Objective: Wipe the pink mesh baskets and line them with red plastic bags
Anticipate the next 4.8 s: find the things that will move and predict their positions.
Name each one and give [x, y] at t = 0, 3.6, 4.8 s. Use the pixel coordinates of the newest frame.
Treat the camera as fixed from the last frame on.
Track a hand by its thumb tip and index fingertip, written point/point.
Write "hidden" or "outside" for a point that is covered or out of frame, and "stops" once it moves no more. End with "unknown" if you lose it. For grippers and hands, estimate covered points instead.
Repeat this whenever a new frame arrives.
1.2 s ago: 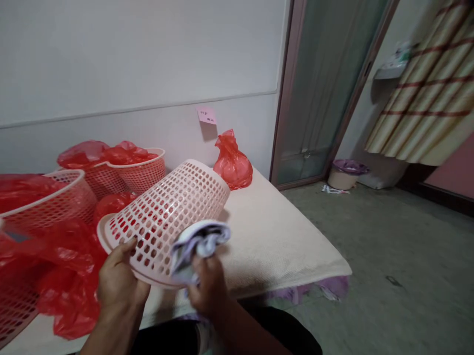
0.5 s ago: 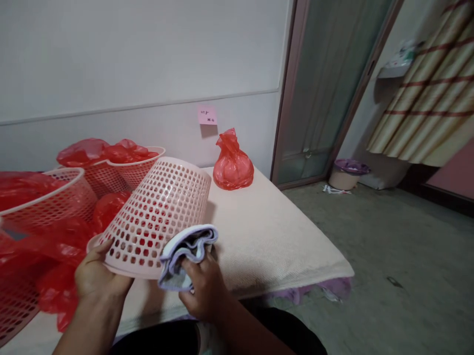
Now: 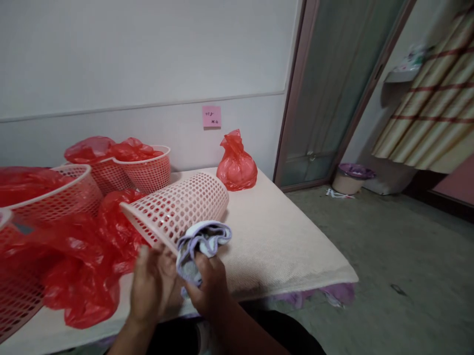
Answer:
pink mesh basket: [178, 209] [135, 244] [191, 222]
striped cleaning cloth: [201, 248] [229, 248] [232, 272]
red plastic bag: [89, 251] [89, 251] [76, 254]
left hand: [150, 244]/[171, 236] [103, 306]/[119, 284] [108, 284]/[96, 277]
right hand: [191, 276]/[187, 255] [233, 240]/[231, 236] [225, 246]/[222, 240]

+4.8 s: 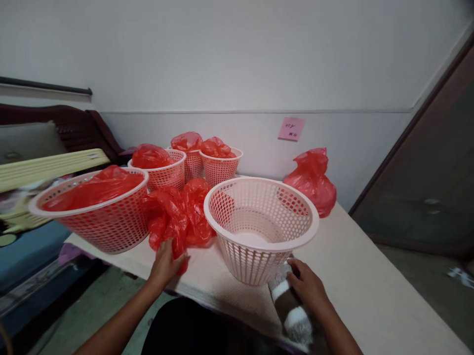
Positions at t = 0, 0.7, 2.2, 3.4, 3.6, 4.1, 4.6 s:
pink mesh basket: [259, 229] [259, 229] [259, 229] [259, 229] [259, 229] [251, 223] [259, 252]
red plastic bag: [176, 217] [173, 214] [179, 202] [302, 208] [270, 213] [265, 273] [278, 292]
left hand: [183, 249]/[176, 239] [171, 232]/[169, 229] [166, 155]/[164, 156] [224, 107]/[224, 109] [222, 189]/[217, 195] [209, 256]/[217, 251] [203, 305]/[213, 281]
right hand: [290, 272]/[285, 263] [287, 271]/[282, 263] [285, 271]/[285, 254] [343, 254]/[344, 219] [324, 238]/[313, 239] [310, 237]/[307, 210] [337, 226]/[324, 224]

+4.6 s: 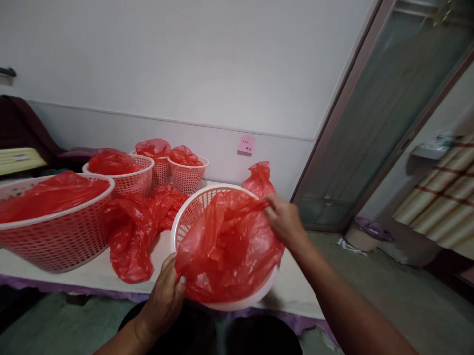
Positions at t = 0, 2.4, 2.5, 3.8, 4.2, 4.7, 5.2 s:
pink mesh basket: [222, 242] [208, 248] [210, 248] [214, 264] [214, 264] [217, 260] [218, 259]
red plastic bag: [230, 248] [220, 257] [221, 255] [210, 240] [213, 249] [213, 255] [216, 259]
left hand: [181, 275]/[189, 255] [228, 259]/[230, 255] [222, 248]/[224, 248] [196, 189]/[194, 193] [201, 192]/[201, 197] [197, 192]/[204, 191] [201, 194]/[208, 195]
right hand: [264, 211]/[259, 211] [262, 242]/[260, 235] [262, 241]/[256, 233] [253, 219]/[257, 208] [240, 206]/[233, 203] [233, 219]/[231, 217] [232, 224]/[228, 223]

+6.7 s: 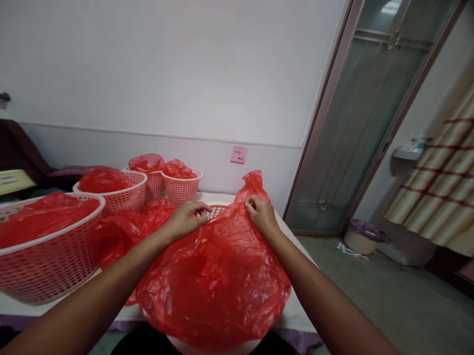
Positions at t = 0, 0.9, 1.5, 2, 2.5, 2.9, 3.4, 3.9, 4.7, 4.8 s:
pink mesh basket: [213, 281] [216, 280] [215, 279] [209, 277] [205, 266] [202, 264] [199, 270] [198, 260] [202, 267] [202, 266]
red plastic bag: [215, 276] [217, 275] [217, 276] [211, 275] [206, 266] [203, 264] [200, 267] [199, 260] [201, 267] [200, 266]
left hand: [210, 216]/[212, 214] [205, 200]/[208, 207] [205, 215]/[205, 215] [199, 221]/[198, 221] [199, 215]/[196, 214] [189, 208]/[192, 214] [184, 206]/[186, 210] [176, 200]/[177, 207] [179, 197]/[182, 205] [183, 199]/[184, 205]
right hand: [248, 204]/[248, 207] [249, 204]/[250, 209] [239, 210]/[245, 214] [235, 201]/[241, 209] [228, 197]/[236, 207] [225, 195]/[234, 205] [225, 195]/[235, 205] [220, 195]/[229, 204] [220, 202]/[226, 207] [219, 204]/[225, 207]

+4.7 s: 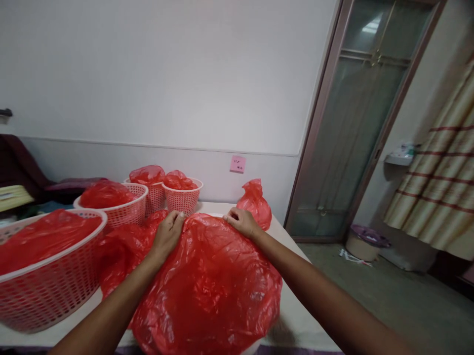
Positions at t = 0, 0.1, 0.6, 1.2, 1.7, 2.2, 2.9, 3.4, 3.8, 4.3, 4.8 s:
pink mesh basket: [209, 286] [209, 286] [209, 285] [211, 288] [218, 291] [218, 289] [220, 288] [222, 288] [222, 290] [226, 293] [231, 294]
red plastic bag: [207, 286] [207, 286] [207, 286] [208, 287] [215, 291] [217, 296] [218, 296] [221, 295] [221, 294] [224, 289] [228, 286]
left hand: [184, 213]/[186, 221] [188, 216]/[188, 221] [193, 220]/[194, 219] [194, 221]/[189, 226] [198, 220]/[198, 224] [200, 222]/[194, 226] [199, 220]/[197, 228] [203, 222]/[198, 228] [202, 223]/[199, 229] [204, 221]/[200, 228] [209, 213]/[198, 227]
right hand: [224, 216]/[230, 221] [223, 219]/[228, 221] [229, 213]/[229, 217] [234, 217]/[237, 222] [243, 234]/[247, 234] [238, 227]/[238, 231] [240, 261]/[242, 262] [239, 233]/[241, 238] [236, 237]/[240, 237] [247, 217]/[246, 220] [247, 216]/[252, 220]

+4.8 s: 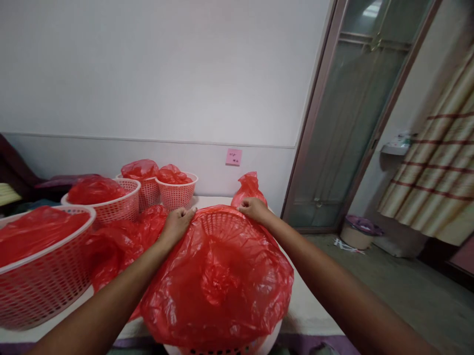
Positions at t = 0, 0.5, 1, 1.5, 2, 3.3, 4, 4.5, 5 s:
pink mesh basket: [221, 286] [222, 285] [223, 282] [228, 280] [229, 282] [228, 282] [228, 284] [225, 272] [216, 259]
red plastic bag: [218, 278] [220, 278] [223, 278] [227, 277] [227, 281] [225, 279] [223, 275] [221, 258] [219, 244]
left hand: [198, 207]/[187, 220] [197, 210]/[190, 220] [198, 208]/[191, 219] [190, 236]/[183, 239] [205, 246]/[204, 238] [196, 217]/[192, 215] [191, 217]/[193, 224] [178, 239]/[181, 236] unknown
right hand: [239, 208]/[243, 212] [246, 205]/[242, 206] [231, 211]/[232, 211] [235, 210]/[242, 216] [234, 210]/[241, 216] [234, 211]/[240, 217] [234, 211]/[240, 216] [235, 208]/[241, 213] [237, 209]/[244, 212]

